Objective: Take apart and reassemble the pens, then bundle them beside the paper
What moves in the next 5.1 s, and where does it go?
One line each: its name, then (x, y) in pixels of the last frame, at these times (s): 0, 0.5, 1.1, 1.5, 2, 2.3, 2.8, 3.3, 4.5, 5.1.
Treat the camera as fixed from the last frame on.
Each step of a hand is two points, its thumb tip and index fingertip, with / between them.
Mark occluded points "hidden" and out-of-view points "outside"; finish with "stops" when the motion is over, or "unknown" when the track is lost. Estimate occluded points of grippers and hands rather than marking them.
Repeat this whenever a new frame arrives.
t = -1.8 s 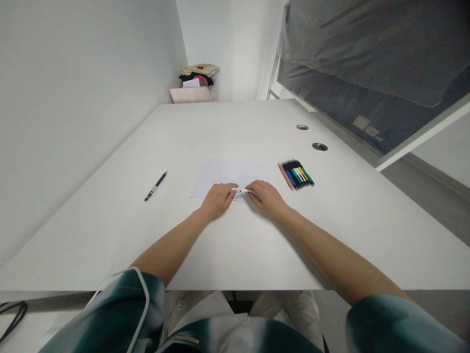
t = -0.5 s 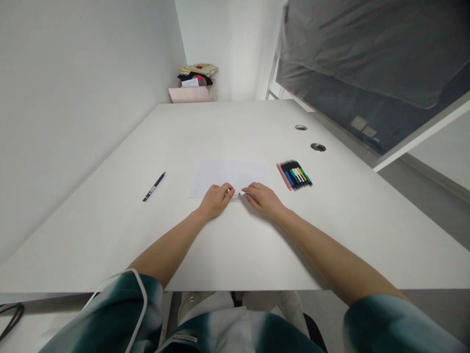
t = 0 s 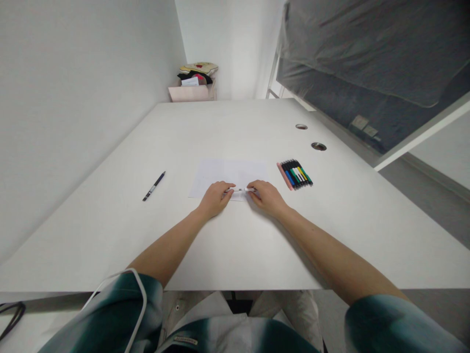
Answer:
white pen: (245, 190) (253, 187) (255, 186) (254, 189) (261, 184) (251, 187) stops
left hand: (232, 191)/(236, 189) (224, 189)/(227, 186) (226, 192)/(228, 189) (231, 195)/(235, 194) (231, 194)/(233, 193) (233, 197)/(237, 195) (226, 189)/(228, 188) (218, 182)/(219, 181) (227, 196)/(216, 179) (228, 195)/(224, 179)
right hand: (250, 193)/(246, 190) (255, 192)/(251, 188) (257, 190)/(253, 187) (254, 192)/(251, 190) (263, 186)/(257, 183) (257, 190)/(246, 184) (256, 192)/(247, 187) (261, 187)/(255, 181) (252, 197)/(257, 181) (253, 195)/(255, 180)

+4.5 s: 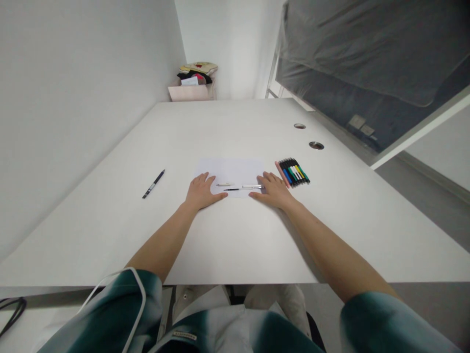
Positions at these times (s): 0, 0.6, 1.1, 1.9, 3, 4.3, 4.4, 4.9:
left hand: (226, 194)/(215, 178) (227, 193)/(222, 177) (226, 192)/(227, 184) (219, 186)/(222, 184) (228, 192)/(231, 189) (224, 187)/(227, 184) stops
right hand: (250, 194)/(255, 180) (251, 192)/(254, 179) (247, 196)/(245, 191) (251, 190)/(249, 191) (248, 191)/(246, 191) (257, 184)/(250, 180) (254, 187)/(248, 183) (255, 186)/(252, 184)

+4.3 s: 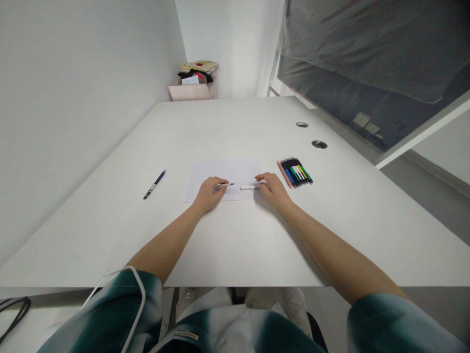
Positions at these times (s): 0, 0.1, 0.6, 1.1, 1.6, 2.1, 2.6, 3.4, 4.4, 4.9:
white pen: (250, 186) (250, 187) (252, 183) (250, 187) (245, 189) (241, 190) (244, 190) (243, 190) stops
white pen front barrel: (222, 184) (222, 184) (221, 184) (224, 187) (231, 190) stops
left hand: (225, 187)/(228, 184) (224, 187)/(226, 184) (222, 187)/(226, 184) (227, 189)/(230, 187) (230, 193)/(233, 190) stops
right hand: (259, 184)/(252, 180) (255, 187)/(250, 183) (257, 186)/(253, 184) (251, 189)/(248, 188) (251, 192)/(247, 189) (248, 190)/(244, 192) stops

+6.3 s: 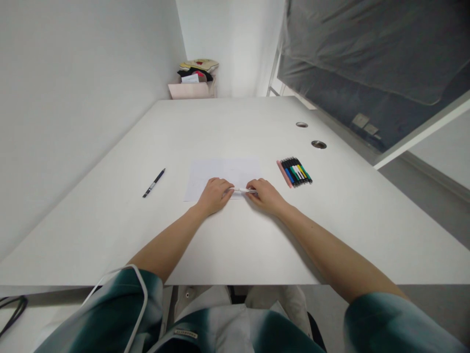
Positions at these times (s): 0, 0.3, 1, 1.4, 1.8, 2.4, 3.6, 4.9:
white pen: (242, 190) (242, 190) (240, 190) (240, 189) (240, 190) (241, 187) (248, 179) (271, 182)
right hand: (247, 194)/(246, 190) (247, 193)/(246, 191) (246, 193)/(243, 192) (246, 193)/(244, 191) (247, 193)/(244, 191) (248, 191)/(246, 188) (265, 172)/(259, 175) (256, 182)/(258, 188)

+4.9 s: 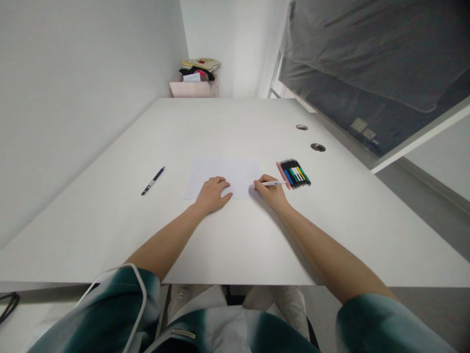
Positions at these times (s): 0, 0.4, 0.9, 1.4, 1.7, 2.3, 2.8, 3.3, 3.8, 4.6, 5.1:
white pen: (270, 183) (267, 184) (276, 182) (271, 184) (271, 181) (270, 180) (260, 186) (252, 182) (250, 183) (243, 187) (283, 172)
left hand: (231, 194)/(230, 187) (231, 194)/(230, 187) (230, 194)/(230, 187) (231, 194)/(230, 187) (230, 194)/(230, 187) (230, 194)/(230, 186) (233, 192)/(234, 181) (232, 188)/(235, 186) (231, 187)/(233, 185) (226, 186)/(227, 175) (225, 185)/(226, 178)
right hand: (256, 182)/(258, 189) (253, 184)/(256, 190) (261, 177)/(261, 180) (257, 182)/(258, 185) (257, 182)/(259, 188) (257, 179)/(260, 186) (251, 183)/(246, 185) (274, 165)/(252, 183) (266, 170)/(253, 181) (252, 194)/(253, 198) (284, 177)/(285, 181)

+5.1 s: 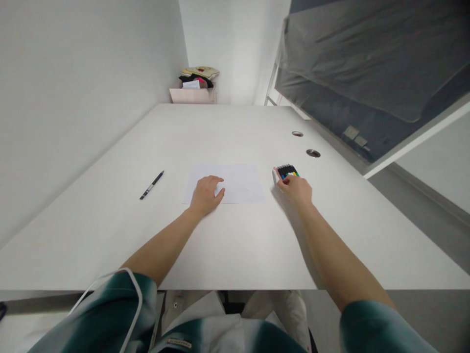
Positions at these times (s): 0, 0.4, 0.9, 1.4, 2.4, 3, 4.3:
left hand: (223, 189)/(224, 182) (223, 189)/(224, 185) (223, 189)/(224, 186) (223, 189)/(224, 186) (219, 189)/(219, 185) (221, 192)/(221, 188) (158, 183)/(159, 180)
right hand: (281, 181)/(281, 185) (280, 182)/(282, 185) (282, 182)/(283, 186) (284, 183)/(284, 185) (250, 193)/(248, 188) (249, 195)/(248, 190) (255, 191)/(253, 188)

